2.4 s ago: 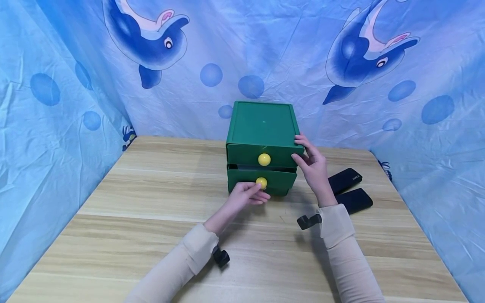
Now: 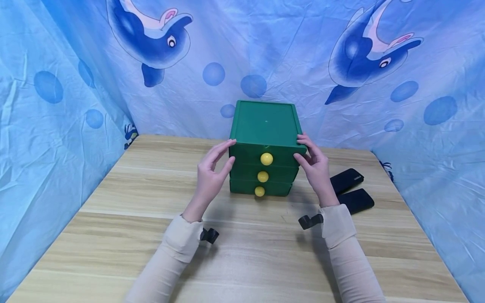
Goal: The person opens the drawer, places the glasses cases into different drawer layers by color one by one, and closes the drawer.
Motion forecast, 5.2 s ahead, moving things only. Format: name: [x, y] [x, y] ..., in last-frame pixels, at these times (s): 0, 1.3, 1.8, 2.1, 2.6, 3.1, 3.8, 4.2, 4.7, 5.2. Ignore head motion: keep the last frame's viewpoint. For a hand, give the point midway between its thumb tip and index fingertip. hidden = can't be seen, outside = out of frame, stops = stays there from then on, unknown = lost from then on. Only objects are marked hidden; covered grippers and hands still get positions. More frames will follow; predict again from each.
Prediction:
right hand: [293, 146] [294, 146] [294, 145] [296, 146] [302, 157] [299, 170] [285, 190] [277, 194] [266, 196] [260, 193]

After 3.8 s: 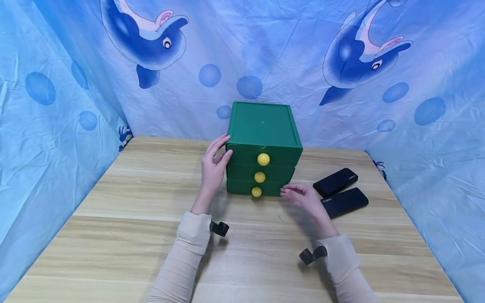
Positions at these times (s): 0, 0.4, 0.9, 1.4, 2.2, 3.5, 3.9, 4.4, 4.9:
green drawer with yellow knob: [257, 189] [257, 189] [257, 189] [257, 189] [257, 189] [257, 194] [258, 199] [258, 203] [258, 208]
right hand: [281, 190] [274, 194] [263, 197] [256, 194] [253, 191] [253, 199] [253, 203] [253, 208] [254, 213]

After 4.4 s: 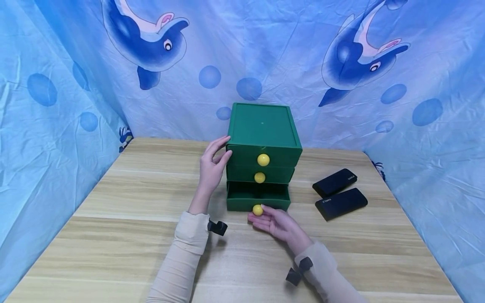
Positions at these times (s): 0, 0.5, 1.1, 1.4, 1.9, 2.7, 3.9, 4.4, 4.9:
green drawer with yellow knob: [258, 204] [258, 208] [259, 211] [259, 213] [260, 217] [260, 225] [261, 230] [260, 232] [258, 235]
right hand: [253, 208] [254, 213] [254, 216] [254, 218] [254, 223] [256, 233] [256, 236] [256, 239] [255, 242]

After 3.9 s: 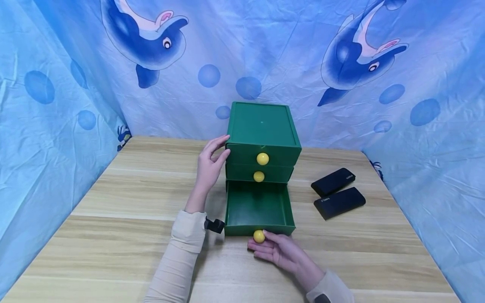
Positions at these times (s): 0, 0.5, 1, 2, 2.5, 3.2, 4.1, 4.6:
right hand: [256, 235] [255, 238] [254, 241] [253, 246] [262, 248] [274, 247] [287, 240] [300, 223]

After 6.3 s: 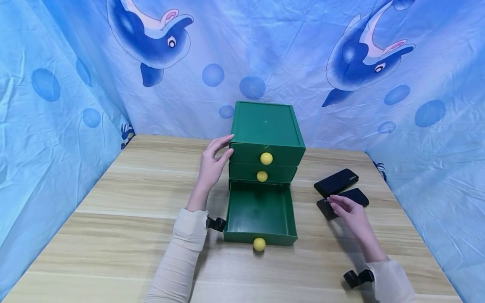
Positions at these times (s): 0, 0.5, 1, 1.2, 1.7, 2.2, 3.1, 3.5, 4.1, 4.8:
black rectangular glasses case: [343, 203] [343, 203] [342, 205] [341, 206] [341, 206] [340, 206] [340, 207] [342, 208] [338, 211] [332, 203]
right hand: [328, 200] [332, 201] [333, 204] [334, 206] [337, 207] [335, 208] [340, 209] [341, 211] [337, 212] [329, 204]

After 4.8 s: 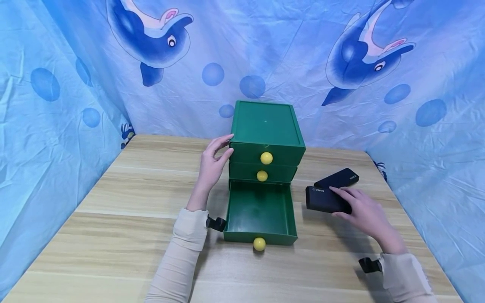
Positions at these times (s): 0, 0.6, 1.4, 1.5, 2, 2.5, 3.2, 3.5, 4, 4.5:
black rectangular glasses case: [331, 200] [317, 198] [293, 198] [289, 198] [273, 201] [267, 199] [262, 195] stops
right hand: [329, 202] [314, 200] [288, 201] [285, 201] [269, 203] [262, 202] [258, 199] stops

